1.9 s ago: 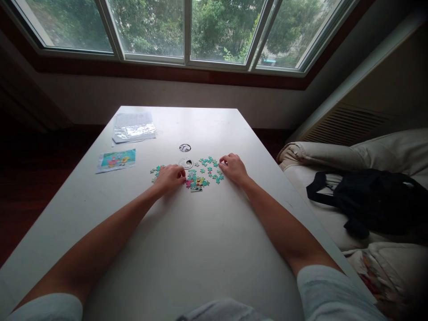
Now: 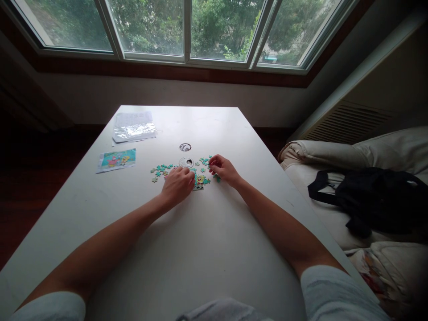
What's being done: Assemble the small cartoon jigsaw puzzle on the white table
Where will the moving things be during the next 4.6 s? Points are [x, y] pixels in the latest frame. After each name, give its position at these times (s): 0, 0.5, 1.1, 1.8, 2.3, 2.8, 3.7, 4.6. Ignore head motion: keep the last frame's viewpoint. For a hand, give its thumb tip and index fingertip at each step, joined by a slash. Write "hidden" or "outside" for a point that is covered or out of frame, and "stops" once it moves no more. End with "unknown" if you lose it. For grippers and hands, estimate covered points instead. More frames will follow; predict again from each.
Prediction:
turquoise jigsaw piece: [211, 169] [206, 167] [196, 167] [188, 173] stops
left hand: [194, 180]/[192, 182] [200, 197]/[202, 186] [197, 198]/[200, 188] [198, 198]/[199, 190] [198, 198]/[199, 190] [197, 198]/[198, 191] [197, 198]/[198, 190] [178, 181]/[178, 178]
right hand: [209, 167]/[210, 165] [205, 164]/[208, 164] [196, 165]/[195, 165] [190, 172]/[189, 173] [189, 173]/[188, 173] [188, 173]/[188, 174] [187, 176]/[186, 173] [191, 173]/[191, 171]

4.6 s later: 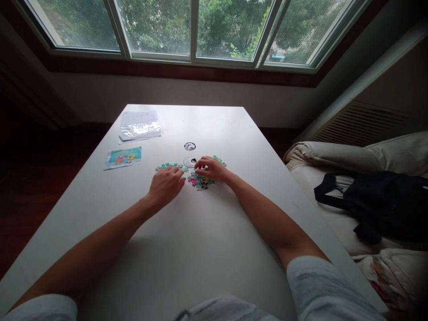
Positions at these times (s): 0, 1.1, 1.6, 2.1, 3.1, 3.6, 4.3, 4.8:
pink jigsaw piece: hidden [171, 175] [170, 175] [172, 179] [186, 183] [188, 183] stops
left hand: [184, 179]/[183, 177] [172, 175]/[173, 176] [171, 176]/[171, 180] [169, 185]/[169, 186] [184, 187]/[186, 189] [186, 187]/[188, 187] stops
right hand: [196, 172]/[196, 170] [197, 172]/[197, 171] [196, 171]/[197, 171] [195, 168]/[195, 171] [204, 179]/[204, 181] stops

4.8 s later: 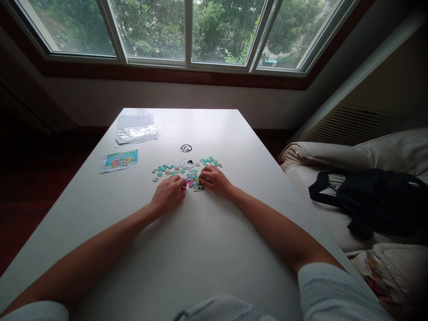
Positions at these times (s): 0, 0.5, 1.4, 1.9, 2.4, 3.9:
left hand: [183, 190]/[185, 189] [186, 185]/[186, 184] [189, 195]/[187, 193] [188, 193]/[188, 190] [186, 187]/[188, 186] [168, 174]/[168, 173]

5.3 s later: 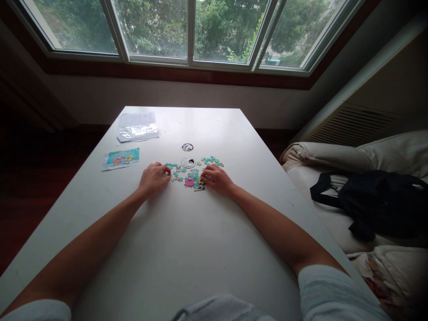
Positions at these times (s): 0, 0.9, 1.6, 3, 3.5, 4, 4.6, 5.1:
pale multicolored jigsaw piece: [167, 172] [172, 171] [190, 187] [192, 187] hidden hidden hidden hidden
left hand: [168, 176]/[170, 175] [173, 173]/[174, 170] [190, 185]/[192, 185] [192, 190]/[194, 191] [192, 193]/[192, 193] [190, 191]/[194, 190] stops
right hand: [202, 178]/[202, 180] [202, 178]/[201, 180] [200, 182]/[198, 180] [200, 182]/[198, 180] [199, 182]/[198, 180] [199, 182]/[197, 180] [199, 182]/[197, 179] [217, 164]/[214, 164]

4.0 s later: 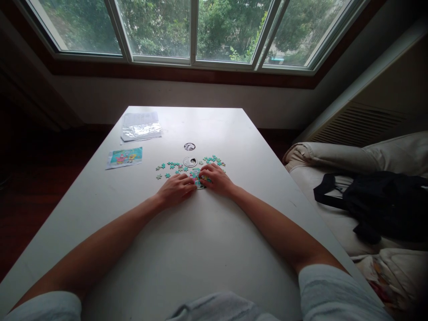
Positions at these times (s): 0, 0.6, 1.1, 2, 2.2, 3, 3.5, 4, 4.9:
yellow-green jigsaw piece: [223, 164] [223, 164] [224, 164] [224, 163] [223, 163] [212, 165] [214, 165] [214, 165] [204, 173]
left hand: [192, 190]/[196, 189] [190, 189]/[196, 188] [189, 191]/[196, 190] [189, 190]/[197, 188] [189, 189]/[197, 188] [190, 188]/[197, 187] [191, 190]/[199, 188] [193, 195]/[202, 190] [189, 180]/[193, 180]
right hand: [201, 181]/[199, 178] [201, 180]/[199, 178] [219, 164]/[216, 163] [224, 166]/[224, 163] [223, 164]/[223, 162] [214, 164]/[213, 161] [215, 162]/[218, 162] [214, 164]/[214, 161] [203, 173]/[206, 173]

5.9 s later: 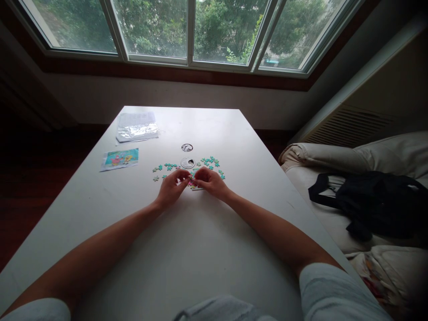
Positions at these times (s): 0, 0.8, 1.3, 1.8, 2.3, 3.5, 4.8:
yellow-green jigsaw piece: [191, 179] [189, 185] [190, 187] stops
left hand: [189, 179]/[190, 176] [189, 185]/[191, 183] [189, 186]/[191, 186] [189, 188]/[190, 188] [190, 190]/[191, 191] [175, 172]/[179, 172] [182, 182]/[187, 181]

